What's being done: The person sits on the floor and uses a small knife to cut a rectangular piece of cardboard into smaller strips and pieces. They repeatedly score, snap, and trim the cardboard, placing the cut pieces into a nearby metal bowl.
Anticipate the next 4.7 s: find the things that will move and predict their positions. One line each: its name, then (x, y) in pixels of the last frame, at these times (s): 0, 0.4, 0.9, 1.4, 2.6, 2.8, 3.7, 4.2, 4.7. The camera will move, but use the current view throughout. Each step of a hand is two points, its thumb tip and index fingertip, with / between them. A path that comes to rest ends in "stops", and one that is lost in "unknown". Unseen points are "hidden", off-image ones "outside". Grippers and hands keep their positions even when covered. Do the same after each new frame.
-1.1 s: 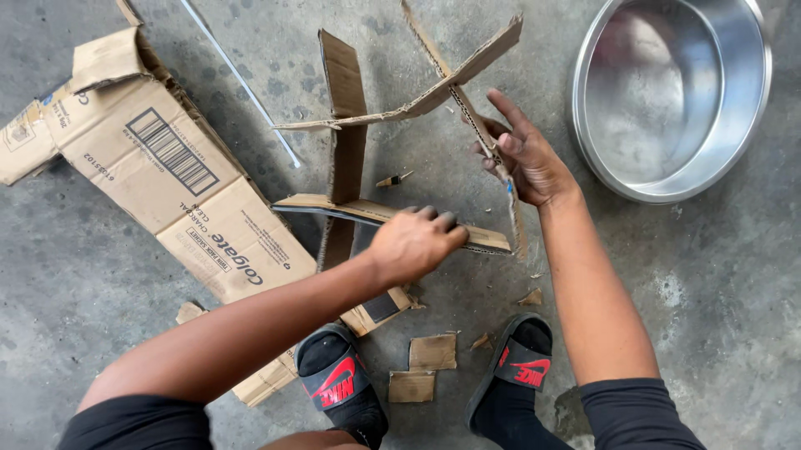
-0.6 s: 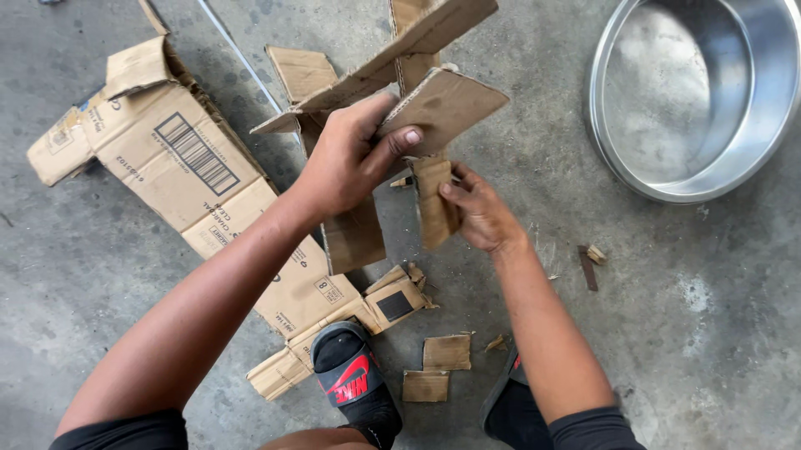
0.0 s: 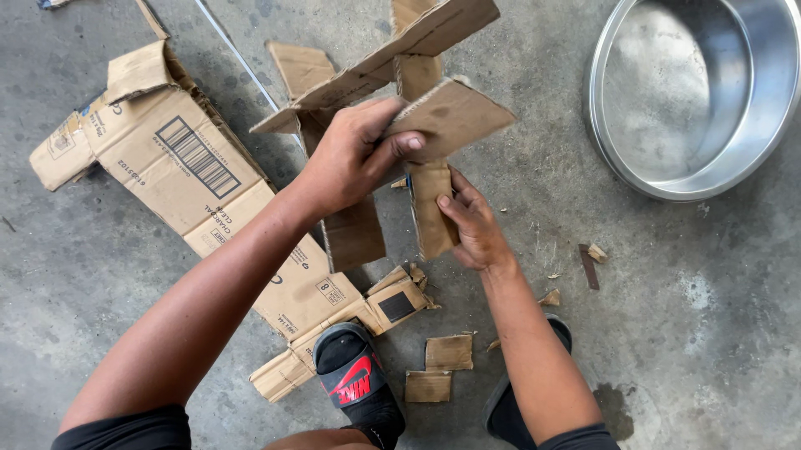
interlocked cardboard grid: (382, 138) (379, 140) (418, 146) (418, 146) (425, 145) (426, 142) (467, 125) (523, 132) (573, 173)
round metal bowl: (695, 87) (695, 87) (695, 87) (695, 87) (695, 87) (695, 87) (695, 87) (690, 77) (557, 183)
left hand: (420, 143)/(411, 126) (442, 166)/(433, 138) (389, 115)/(372, 57) (418, 71)/outside (404, 109)/(391, 117) (408, 102)/(391, 106) (460, 122)/(461, 115) (444, 61)/(470, 63) (476, 155)/(504, 159)
right hand: (438, 199)/(431, 163) (424, 212)/(418, 178) (529, 121)/(565, 78) (516, 47)/(544, 11) (471, 74)/(486, 42) (469, 76)/(491, 32) (636, 152)/(639, 133) (613, 189)/(616, 166) (585, 243)/(573, 227)

